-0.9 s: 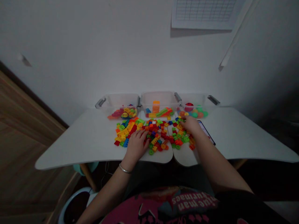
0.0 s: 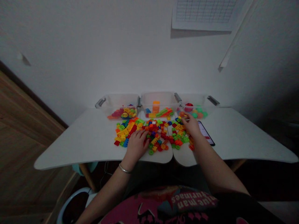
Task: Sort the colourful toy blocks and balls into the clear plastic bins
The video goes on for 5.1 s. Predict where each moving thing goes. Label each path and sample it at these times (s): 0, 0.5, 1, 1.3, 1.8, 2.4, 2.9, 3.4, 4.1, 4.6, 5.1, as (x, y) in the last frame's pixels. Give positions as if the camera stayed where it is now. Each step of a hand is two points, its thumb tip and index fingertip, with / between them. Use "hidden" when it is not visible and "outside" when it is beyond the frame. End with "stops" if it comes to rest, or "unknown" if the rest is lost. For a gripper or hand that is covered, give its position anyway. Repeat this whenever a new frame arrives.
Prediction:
small green block: (184, 118) (180, 105) (168, 102) hidden hidden hidden hidden hidden hidden hidden hidden
small lime green block: hidden hidden hidden hidden hidden hidden hidden hidden (176, 103) (171, 106) hidden
right hand: (181, 119)/(183, 113) (181, 103)/(179, 102) (168, 103)/(166, 100) (167, 104)/(165, 105) (169, 106)/(167, 101) (175, 127)/(174, 124) (174, 129)/(172, 127) (171, 129)/(169, 126) (176, 104)/(176, 100) (171, 103)/(170, 104) (170, 104)/(169, 104)

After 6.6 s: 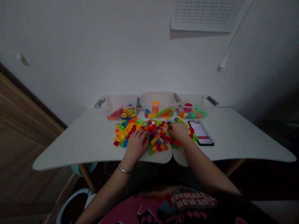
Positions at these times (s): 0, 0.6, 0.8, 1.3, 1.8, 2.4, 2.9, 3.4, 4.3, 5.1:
small red block: (169, 129) (174, 115) (176, 104) (171, 104) hidden hidden hidden hidden hidden hidden
red-orange block: hidden hidden hidden hidden hidden hidden (159, 127) (162, 126) (172, 101) (172, 109)
right hand: (170, 128)/(170, 128) (174, 115)/(174, 112) (178, 103)/(177, 103) (173, 101)/(172, 104) (173, 102)/(173, 107) (159, 123)/(157, 122) (158, 128)/(158, 127) (162, 128)/(162, 129) (174, 102)/(170, 99) (173, 102)/(170, 101)

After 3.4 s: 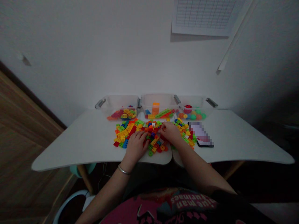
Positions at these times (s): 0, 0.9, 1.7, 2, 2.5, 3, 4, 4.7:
red-orange block: (162, 127) (173, 102) (172, 110) stops
left hand: (147, 140)/(148, 133) (147, 140)/(147, 133) (146, 140)/(147, 133) (147, 141)/(148, 133) (147, 140)/(148, 133) (147, 140)/(148, 133) (149, 139)/(152, 130) (152, 135)/(157, 133)
right hand: (162, 129)/(162, 130) (174, 103)/(170, 100) (174, 104)/(170, 103) (179, 125)/(176, 121) (173, 141)/(174, 131) (170, 130)/(169, 125) (172, 136)/(171, 130) (173, 136)/(172, 131)

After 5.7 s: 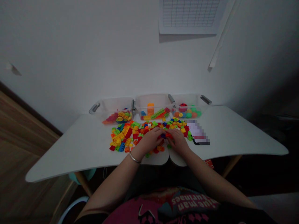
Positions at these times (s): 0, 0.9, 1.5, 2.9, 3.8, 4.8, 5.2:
purple block: (163, 136) (155, 119) (146, 105) (146, 116) stops
left hand: (161, 138)/(166, 135) (153, 121)/(152, 115) (148, 105)/(147, 106) (168, 136)/(173, 135) (147, 105)/(147, 100) (155, 108)/(150, 107) (153, 112)/(151, 102)
right hand: (168, 137)/(164, 132) (171, 134)/(169, 130) (169, 135)/(167, 131) (171, 136)/(173, 134) (172, 135)/(170, 132) (172, 136)/(168, 133) (170, 137)/(167, 135)

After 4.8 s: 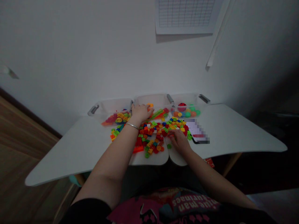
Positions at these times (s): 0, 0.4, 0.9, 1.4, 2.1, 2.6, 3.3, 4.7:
thin orange piece: hidden hidden hidden hidden hidden (153, 122) (151, 105) hidden
left hand: (153, 109)/(149, 107) (152, 112)/(150, 102) (157, 128)/(159, 121) (157, 138)/(160, 134) (160, 138)/(161, 135) (155, 124)/(156, 121) (149, 106)/(151, 104) (167, 134)/(168, 133)
right hand: (171, 136)/(167, 133) (169, 137)/(166, 135) (165, 143)/(160, 141) (166, 140)/(162, 137) (168, 138)/(165, 136) (168, 138)/(166, 133) (169, 137)/(165, 134) (175, 136)/(169, 129)

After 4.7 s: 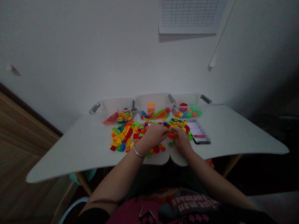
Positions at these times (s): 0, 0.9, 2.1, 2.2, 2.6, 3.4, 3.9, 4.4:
left hand: (168, 134)/(170, 133) (172, 141)/(172, 141) (125, 108)/(124, 107) (126, 108)/(125, 108) (125, 109)/(125, 111) (174, 151)/(177, 144) (177, 152)/(179, 146) (171, 144)/(173, 142)
right hand: (176, 136)/(170, 129) (178, 134)/(172, 129) (175, 136)/(170, 133) (175, 136)/(170, 133) (176, 135)/(171, 132) (187, 129)/(177, 128) (185, 131)/(176, 129) (179, 133)/(174, 131)

